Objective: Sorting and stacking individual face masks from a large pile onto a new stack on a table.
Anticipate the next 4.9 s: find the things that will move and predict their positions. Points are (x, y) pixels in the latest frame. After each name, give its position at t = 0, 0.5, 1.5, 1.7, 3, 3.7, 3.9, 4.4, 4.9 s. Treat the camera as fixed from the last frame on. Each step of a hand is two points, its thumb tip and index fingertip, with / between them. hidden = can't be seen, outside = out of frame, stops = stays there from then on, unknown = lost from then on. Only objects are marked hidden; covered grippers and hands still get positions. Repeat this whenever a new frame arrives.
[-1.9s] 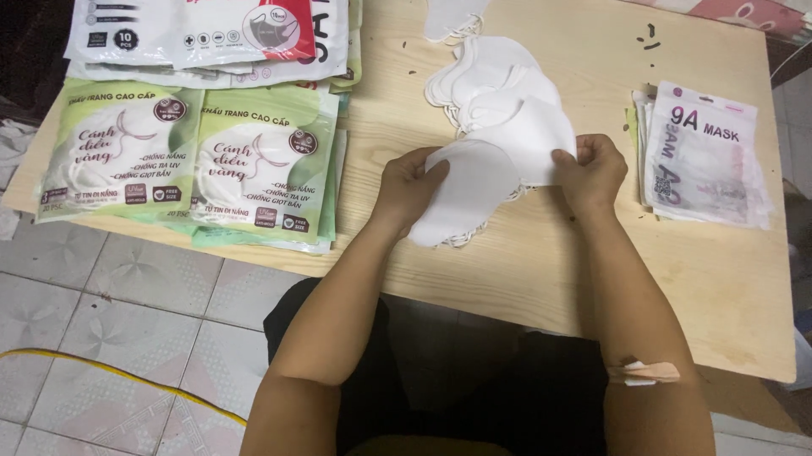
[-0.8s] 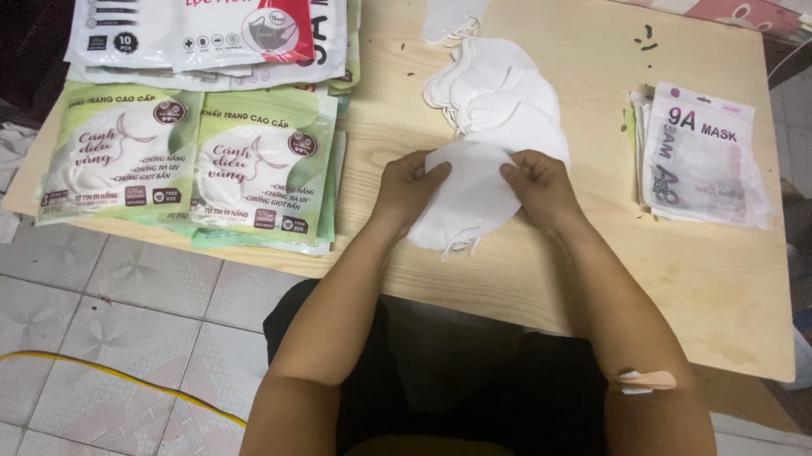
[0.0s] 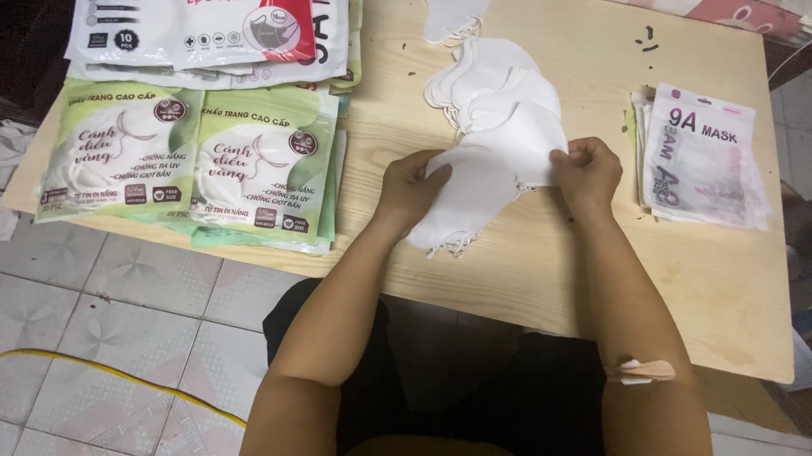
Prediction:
stack of white face masks: (459, 205) (459, 206) (459, 205) (459, 205) (467, 198) (515, 199) (516, 208) (512, 234) (487, 215)
white folded face mask: (521, 141) (522, 141) (517, 141) (519, 142) (473, 187) hidden hidden hidden hidden
left hand: (448, 166)/(450, 155) (447, 166)/(451, 155) (446, 168)/(448, 155) (447, 169)/(449, 157) (452, 160)/(448, 146) (472, 160)/(478, 172) (471, 174)/(477, 183) (446, 152)/(472, 163) (480, 206)/(475, 192)
right hand: (555, 154)/(569, 152) (559, 155)/(569, 142) (556, 153)/(561, 146) (543, 166)/(566, 145) (529, 182)/(527, 148) (525, 241)/(528, 216) (515, 245)/(521, 211) (520, 233)/(525, 210) (568, 192)/(559, 166)

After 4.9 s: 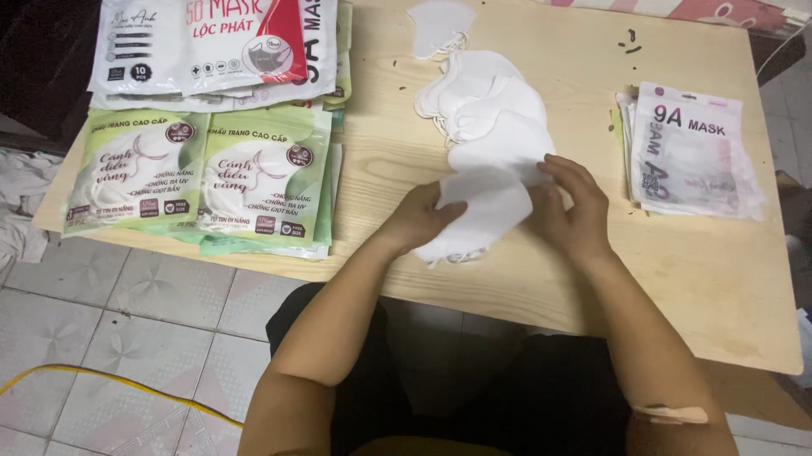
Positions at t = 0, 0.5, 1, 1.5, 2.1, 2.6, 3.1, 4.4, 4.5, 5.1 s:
stack of white face masks: (477, 214) (500, 175) (459, 221) stops
left hand: (468, 206)/(465, 194) (460, 173)/(427, 138) (429, 157)/(447, 169) (440, 163)/(466, 182) (447, 158)/(479, 179) (443, 163)/(468, 182) stops
right hand: (553, 189)/(542, 165) (512, 191)/(527, 174) (455, 246)/(463, 213) (478, 238)/(469, 210) (482, 230)/(473, 218) (479, 235)/(484, 197) (475, 246)/(474, 220) (470, 245)/(470, 214) (466, 250)/(470, 214) (476, 240)/(472, 213)

